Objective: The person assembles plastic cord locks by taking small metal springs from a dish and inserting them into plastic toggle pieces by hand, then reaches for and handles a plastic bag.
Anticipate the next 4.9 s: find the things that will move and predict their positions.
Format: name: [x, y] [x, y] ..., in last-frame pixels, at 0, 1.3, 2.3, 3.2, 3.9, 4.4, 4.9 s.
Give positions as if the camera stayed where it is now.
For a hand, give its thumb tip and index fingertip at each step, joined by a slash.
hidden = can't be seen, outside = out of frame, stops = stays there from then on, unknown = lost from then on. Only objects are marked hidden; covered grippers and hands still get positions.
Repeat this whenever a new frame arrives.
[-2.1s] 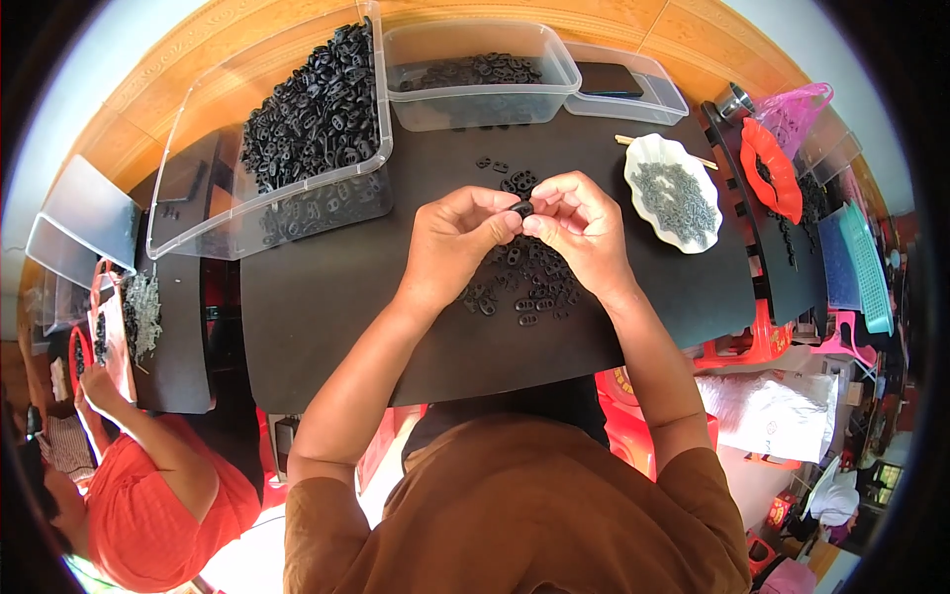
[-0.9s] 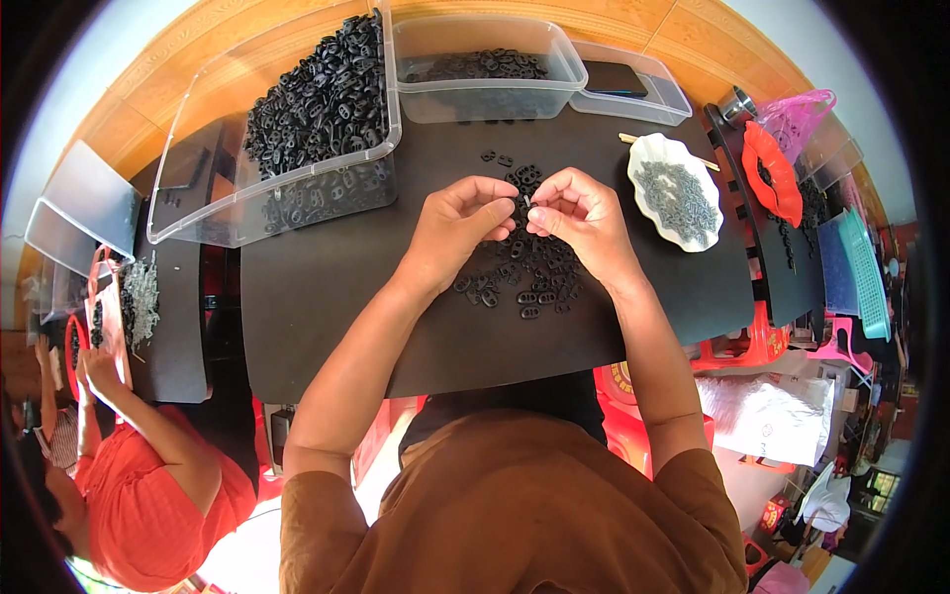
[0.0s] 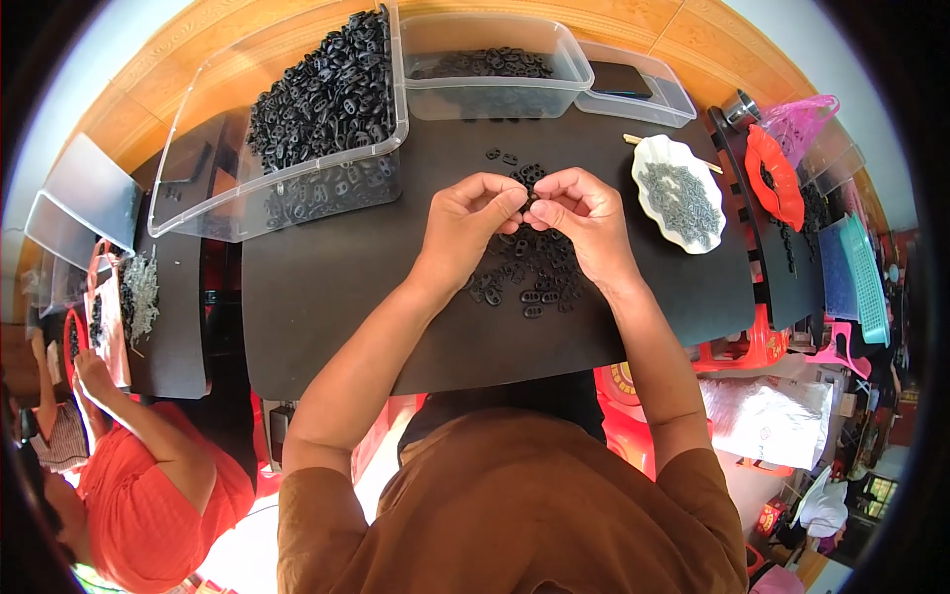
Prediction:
left hand: [519, 193]/[524, 196] [509, 199]/[513, 179] [517, 206]/[523, 187] [519, 202]/[524, 186] [521, 207]/[527, 187] [522, 211]/[524, 189] [525, 213]/[528, 210]
right hand: [538, 204]/[537, 191] [534, 209]/[537, 201] [535, 213]/[540, 209] stops

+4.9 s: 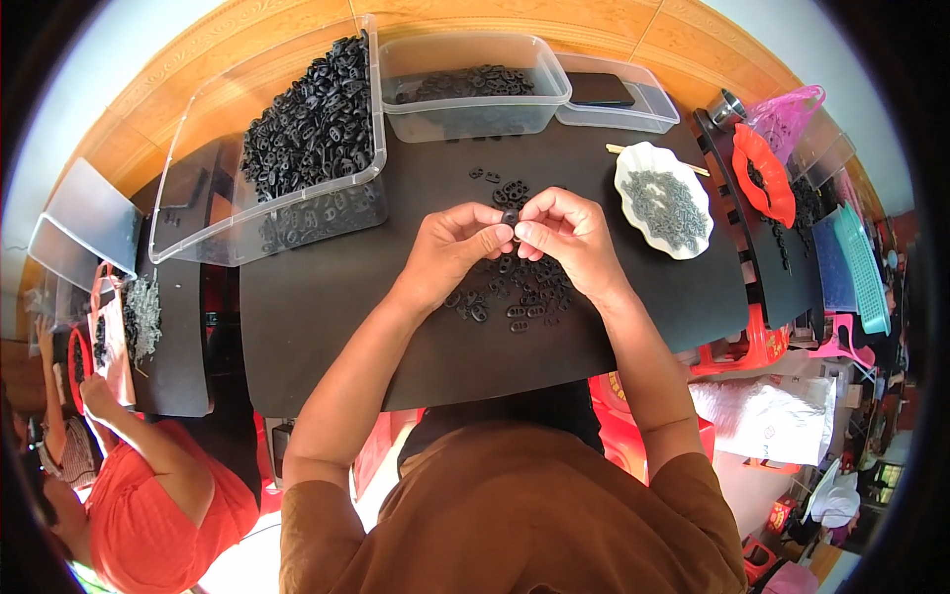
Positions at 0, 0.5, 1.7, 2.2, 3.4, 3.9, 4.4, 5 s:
right hand: [519, 227]/[523, 226] [517, 231]/[509, 219] [519, 236]/[520, 220] [516, 248]/[510, 218] [519, 238]/[520, 217] stops

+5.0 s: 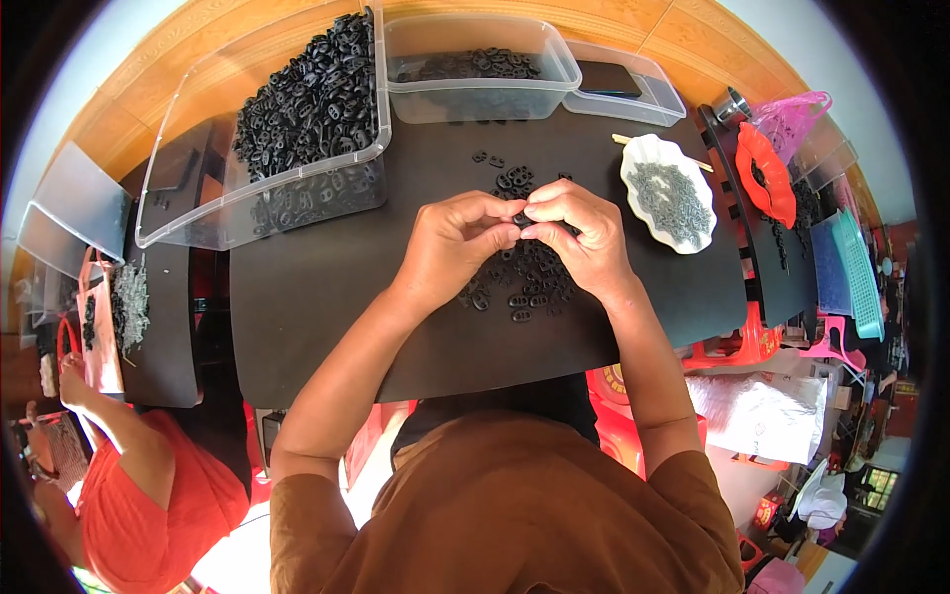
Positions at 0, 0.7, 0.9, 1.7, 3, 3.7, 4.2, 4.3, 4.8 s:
left hand: [513, 233]/[522, 209] [513, 234]/[521, 216] [515, 232]/[522, 215] [485, 193]/[487, 154] [504, 268]/[508, 210] [519, 246]/[528, 233] [521, 267]/[527, 253] [521, 262]/[530, 249] [531, 240]/[530, 235]
right hand: [527, 230]/[534, 215] [525, 233]/[536, 221] [526, 227]/[535, 218] [564, 130]/[533, 121] [793, 476]/[787, 467] [669, 204]/[669, 203] [675, 200]/[676, 195] [678, 198]/[677, 191] [681, 194]/[677, 186]

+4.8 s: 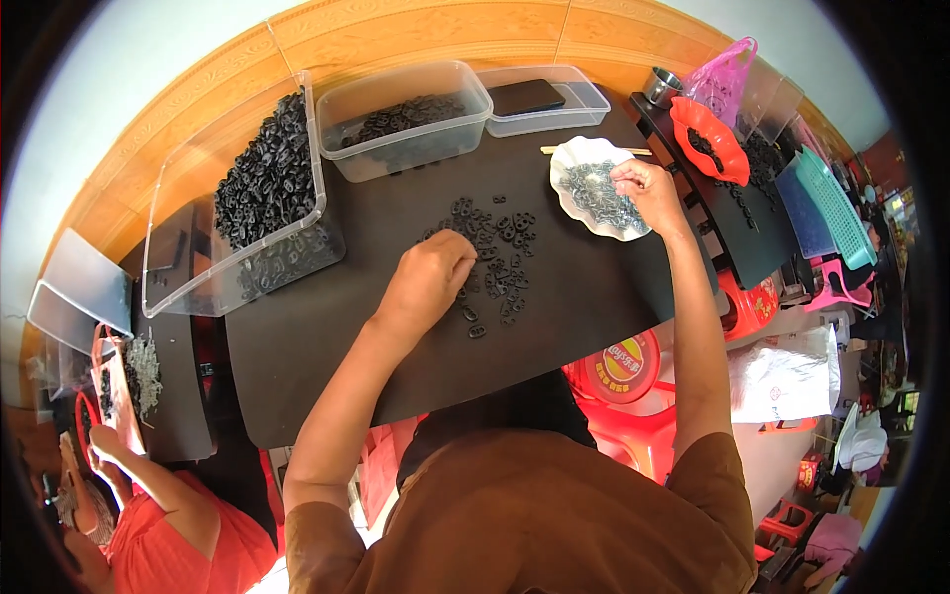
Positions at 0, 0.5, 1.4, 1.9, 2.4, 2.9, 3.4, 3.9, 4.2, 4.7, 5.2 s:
black plastic toggle piece: hidden [471, 249] [451, 236] [447, 235] [446, 232] [452, 228] [451, 231] stops
small metal spring: hidden hidden hidden [597, 172] [513, 183] [458, 225] [456, 229] stops
left hand: [472, 261]/[469, 257] [463, 257]/[470, 249] [447, 239]/[455, 228] [442, 237]/[449, 225] [439, 231]/[446, 224] [451, 236]/[452, 227] [450, 246]/[450, 239] [448, 233]/[452, 239] [450, 240]/[454, 245] [445, 233]/[448, 239] [442, 230]/[445, 236]
right hand: [620, 184]/[615, 178] [600, 182]/[595, 172] [603, 173]/[595, 170] [610, 175]/[603, 176] [521, 184]/[510, 184] [463, 226]/[462, 219] [464, 237]/[462, 229] stops

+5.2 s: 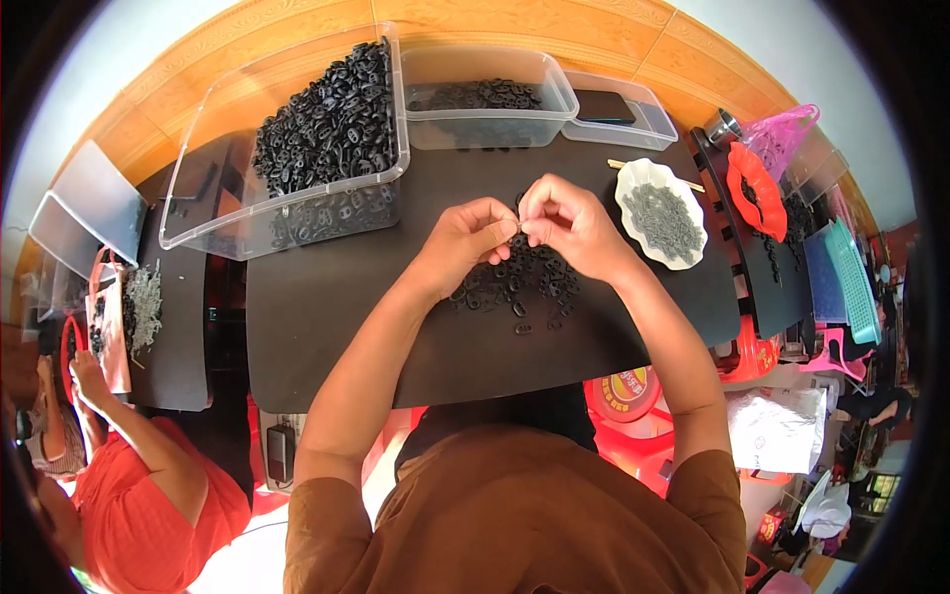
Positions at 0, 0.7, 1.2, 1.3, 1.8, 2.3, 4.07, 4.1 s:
left hand: [512, 219]/[513, 226] [517, 228]/[514, 239] [510, 222]/[506, 229] [513, 225]/[509, 232] [514, 222]/[511, 229] [517, 232]/[514, 236] [544, 230]/[543, 235] [555, 229]/[555, 233]
right hand: [528, 229]/[538, 221] [525, 216]/[525, 224] [521, 223]/[524, 234] [521, 225]/[523, 233] [525, 220]/[524, 223] [528, 227]/[530, 231] [772, 168]/[776, 158] [799, 184]/[803, 168]

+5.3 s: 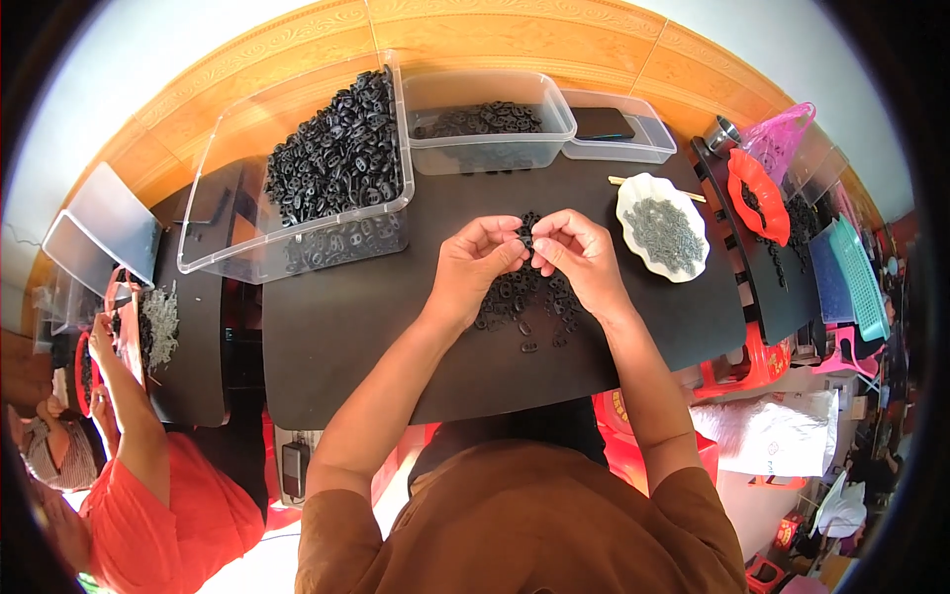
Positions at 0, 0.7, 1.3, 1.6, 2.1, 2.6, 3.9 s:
pink plastic bag: [773, 143] [773, 143] [773, 143] [773, 143] [773, 143] [760, 95] [664, 106]
left hand: [516, 243]/[518, 226] [516, 241]/[519, 235] [518, 269]/[519, 267] [521, 287]/[516, 278] [497, 284]/[507, 275] [502, 285]/[510, 275] [684, 217]/[614, 127]
right hand: [540, 240]/[540, 237] [544, 239]/[543, 231] [545, 280]/[552, 277] [634, 203]/[642, 178] [780, 144]/[813, 157] [749, 136]/[755, 140] [750, 91]/[732, 79]

